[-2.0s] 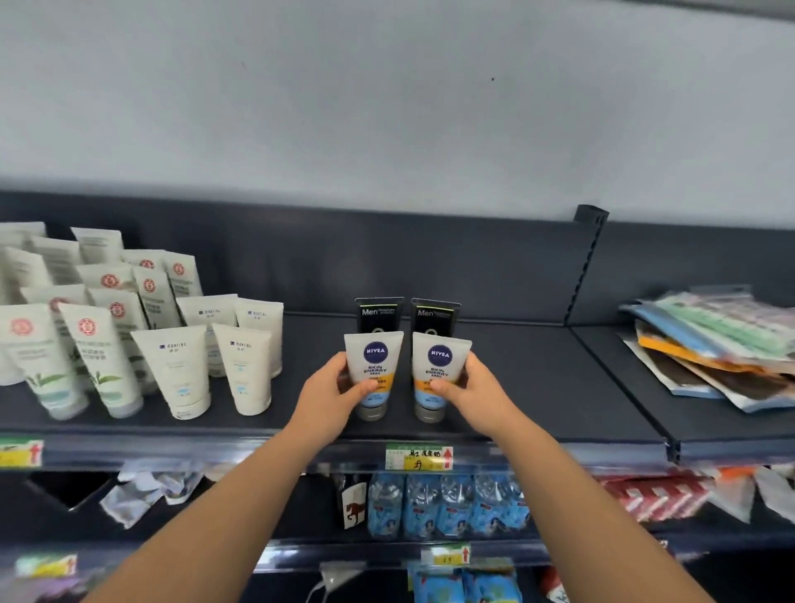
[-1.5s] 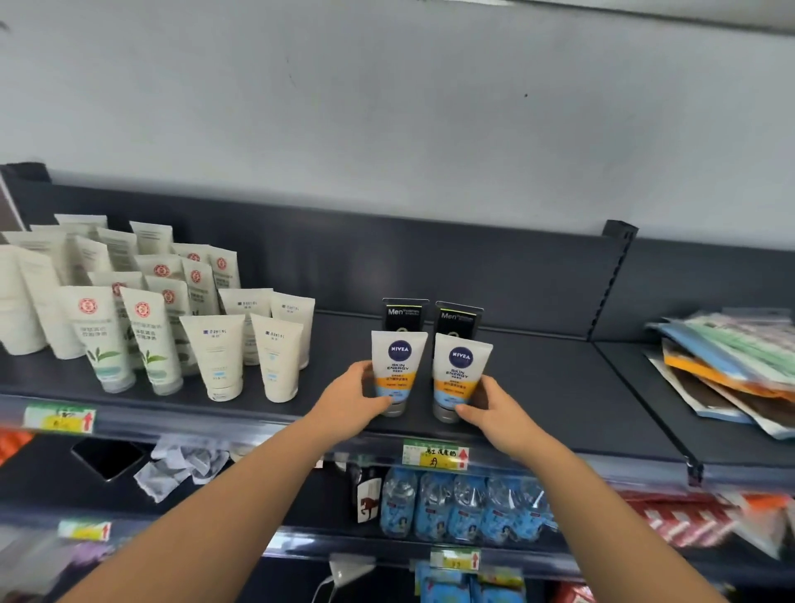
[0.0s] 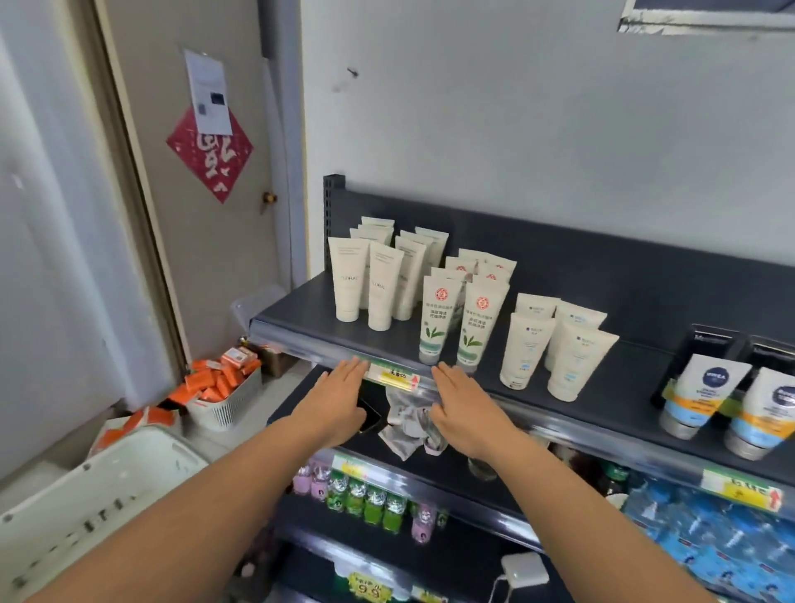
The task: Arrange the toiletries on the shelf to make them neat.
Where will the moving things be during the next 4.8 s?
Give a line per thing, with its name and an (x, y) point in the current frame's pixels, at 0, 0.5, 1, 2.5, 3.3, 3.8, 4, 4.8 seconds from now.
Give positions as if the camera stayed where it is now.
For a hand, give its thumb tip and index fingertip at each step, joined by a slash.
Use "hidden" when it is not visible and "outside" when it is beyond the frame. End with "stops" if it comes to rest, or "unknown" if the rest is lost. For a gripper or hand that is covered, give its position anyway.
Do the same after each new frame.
white FLORAL tube: (348, 279) (348, 279) (348, 279) (339, 295) stops
white FLORAL tube: (383, 287) (383, 287) (383, 287) (384, 309) (376, 302) stops
white FLORAL tube: (363, 236) (363, 236) (363, 236) (363, 236) (363, 236) (367, 254) (368, 257) (349, 253)
white FLORAL tube: (407, 274) (407, 274) (407, 274) (407, 274) (407, 274) (408, 261) (409, 264) (390, 263)
left hand: (359, 404)/(363, 353) (327, 344)/(325, 305) (329, 281)/(322, 249) (335, 276)/(340, 263) (331, 273)/(342, 262) (370, 242)/(374, 230) (368, 246)/(375, 238) (348, 258)/(357, 255)
right hand: (432, 398)/(435, 362) (378, 351)/(380, 320) (377, 304)/(400, 276) (390, 291)/(390, 284) (382, 281)/(389, 266) (405, 250)/(418, 241) (407, 256)/(412, 256) (392, 269)/(390, 275)

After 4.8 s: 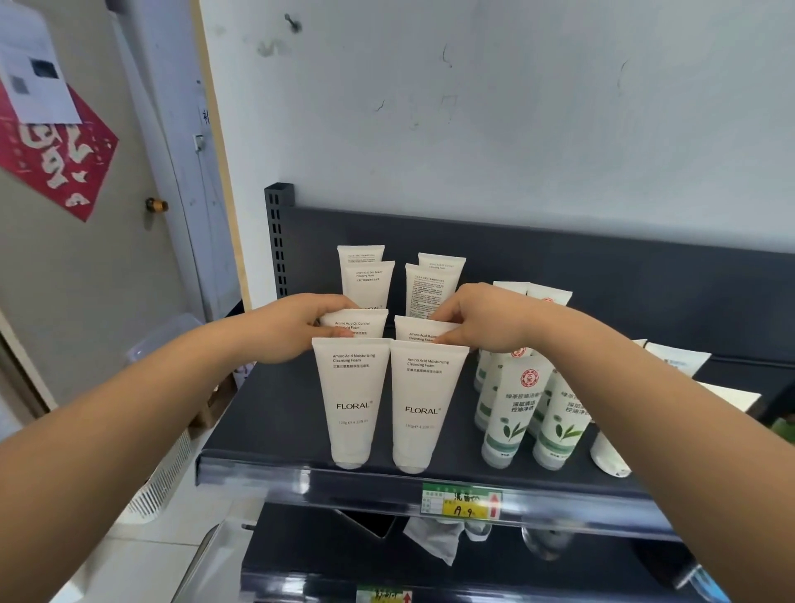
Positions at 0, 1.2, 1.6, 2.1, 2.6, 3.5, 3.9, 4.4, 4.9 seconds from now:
white FLORAL tube: (369, 285) (370, 296) (363, 302) stops
white FLORAL tube: (429, 290) (425, 300) stops
white FLORAL tube: (360, 254) (360, 254) (360, 254) (360, 254) (360, 254) (363, 279) (367, 285) stops
white FLORAL tube: (442, 262) (442, 262) (442, 262) (442, 262) (442, 262) (423, 288) stops
left hand: (356, 333)/(367, 323) (361, 281)/(364, 286) (353, 305)/(363, 308) (347, 318)/(367, 310) (354, 307)/(369, 305) (353, 278)/(363, 273) (355, 293)/(367, 288) (355, 292)/(368, 289) (360, 249)/(368, 245)
right hand: (431, 340)/(428, 350) (429, 299)/(427, 291) (430, 320)/(430, 328) (430, 318)/(430, 328) (425, 318)/(422, 321) (435, 288)/(421, 290) (435, 295)/(421, 297) (436, 294)/(418, 295) (470, 268)/(455, 259)

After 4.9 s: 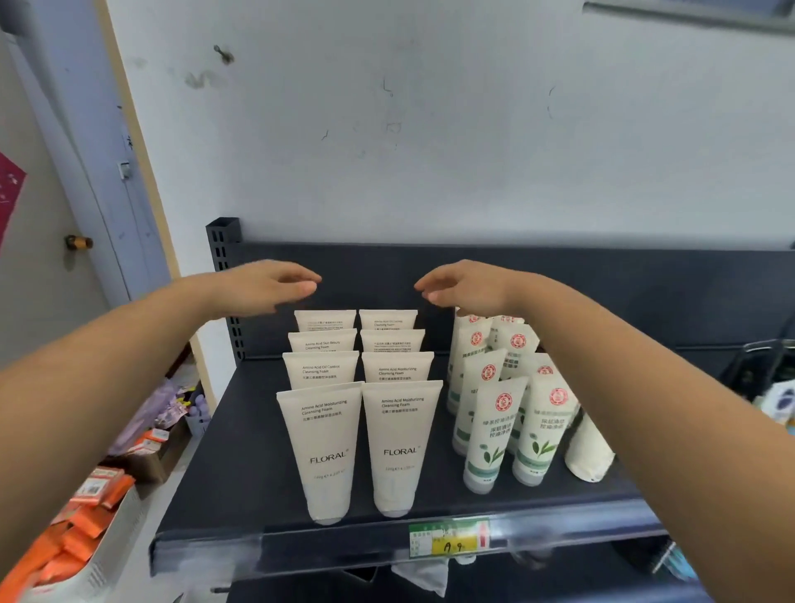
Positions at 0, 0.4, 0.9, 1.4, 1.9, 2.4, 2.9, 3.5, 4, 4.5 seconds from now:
green tea cleanser tube with red logo: (544, 429) (544, 429) (555, 432) (574, 441) (566, 446) stops
green tea cleanser tube with red logo: (478, 383) (478, 383) hidden hidden hidden (494, 373) (484, 375) (493, 378) stops
left hand: (317, 286)/(324, 279) (479, 310)/(480, 298) (513, 398)/(510, 373) (516, 402)/(510, 395) (518, 407)/(513, 398) (509, 355)/(500, 340) (494, 377)/(491, 362) (504, 380)/(500, 368) (487, 333)/(479, 314) (470, 346)/(463, 347)
right hand: (432, 295)/(415, 286) (529, 326)/(517, 323) (554, 386)/(543, 383) (564, 395)/(592, 409) (566, 407)/(570, 410) (562, 349)/(543, 340) (547, 379)/(548, 385) (556, 380)/(548, 388) (538, 324)/(527, 313) (533, 346)/(520, 341)

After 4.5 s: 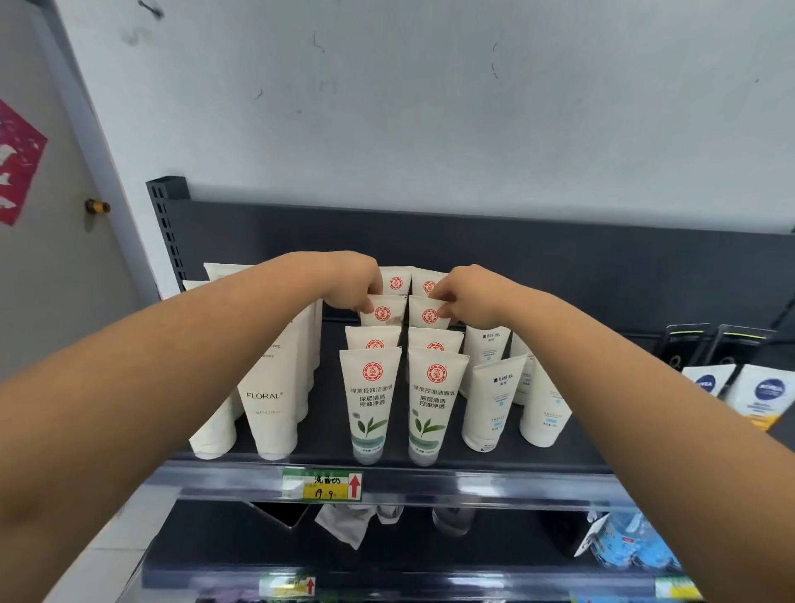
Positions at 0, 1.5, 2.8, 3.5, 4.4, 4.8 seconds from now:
green tea cleanser tube with red logo: (395, 281) (394, 288) (379, 303) (384, 304) hidden hidden
green tea cleanser tube with red logo: (429, 283) (429, 289) (426, 305) (428, 305) hidden hidden
left hand: (373, 308)/(367, 308) (387, 278)/(390, 277) (371, 314)/(378, 309) (374, 315)/(380, 309) (530, 362)/(525, 341) (524, 380)/(513, 367)
right hand: (437, 312)/(431, 308) (436, 268)/(432, 274) (435, 310)/(427, 307) (435, 310)/(430, 308) (559, 364)/(549, 364) (577, 360)/(548, 361)

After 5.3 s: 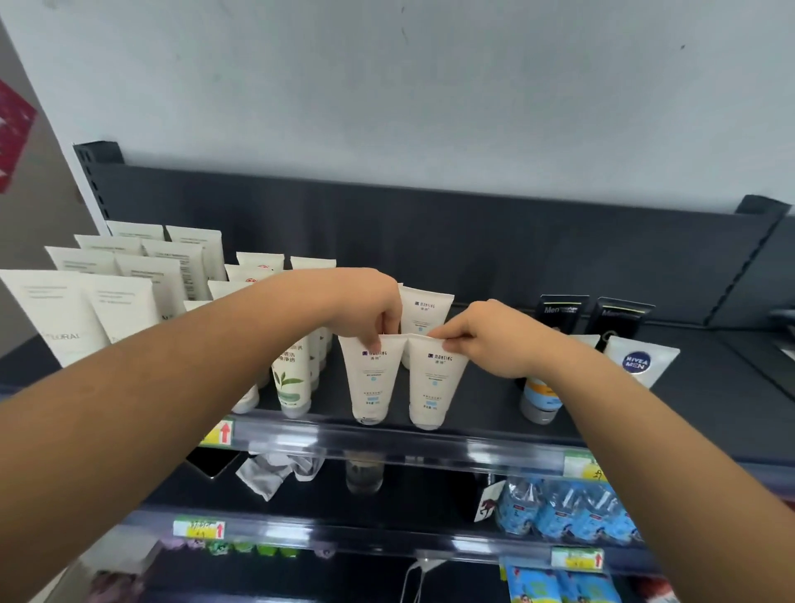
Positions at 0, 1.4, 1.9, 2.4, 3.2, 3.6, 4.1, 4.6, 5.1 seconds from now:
white, yellow and blue Nivea tube: (543, 395) (543, 395) (543, 395) (543, 395) (543, 395) (543, 395) (543, 395) (555, 377) (554, 387)
white, yellow and blue Nivea tube: (635, 366) (635, 366) (635, 366) (635, 366) (635, 366) (635, 366) (635, 366) (628, 385) (626, 393)
short white tube with blue print: (424, 311) (424, 316) (444, 324) (443, 324) (441, 323) (437, 321) (681, 397) stops
left hand: (382, 346)/(387, 340) (380, 294)/(387, 291) (382, 310)/(392, 311) (382, 313)/(395, 316) (381, 314)/(394, 317) (388, 318)/(393, 318) (481, 295)/(485, 285) (594, 351)/(588, 318) (565, 351)/(583, 354)
right hand: (445, 341)/(423, 342) (436, 306)/(426, 303) (459, 322)/(440, 321) (458, 325)/(440, 325) (456, 325)/(437, 323) (458, 325)/(437, 319) (532, 299)/(514, 284) (627, 354)/(616, 341) (641, 368)/(638, 373)

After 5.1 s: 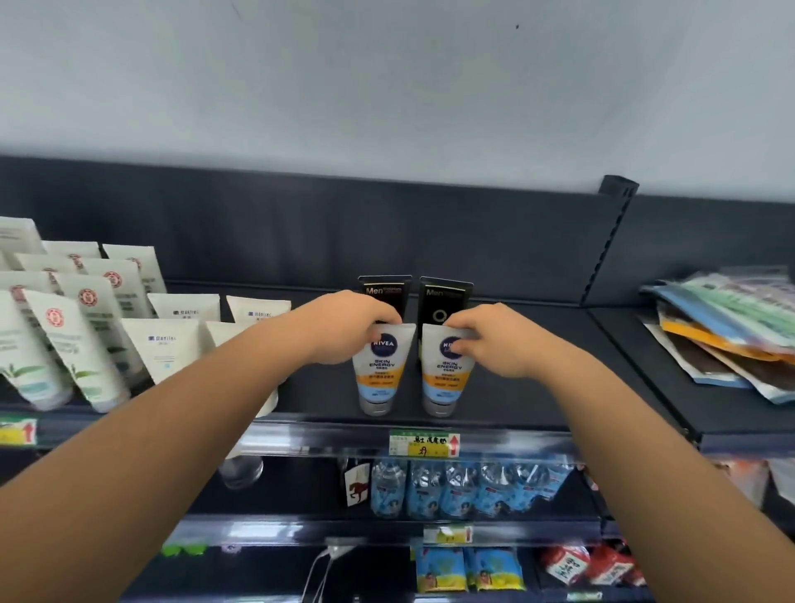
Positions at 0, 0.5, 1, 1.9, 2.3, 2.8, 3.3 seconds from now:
left hand: (374, 330)/(396, 332) (371, 337)/(400, 335) (395, 288)/(400, 266) (387, 296)/(397, 301) (388, 296)/(396, 300) (385, 296)/(395, 301) (342, 271)/(360, 249)
right hand: (450, 344)/(445, 349) (454, 349)/(446, 352) (460, 276)/(457, 269) (460, 302)/(448, 307) (459, 304)/(448, 311) (459, 305)/(451, 312) (461, 295)/(451, 272)

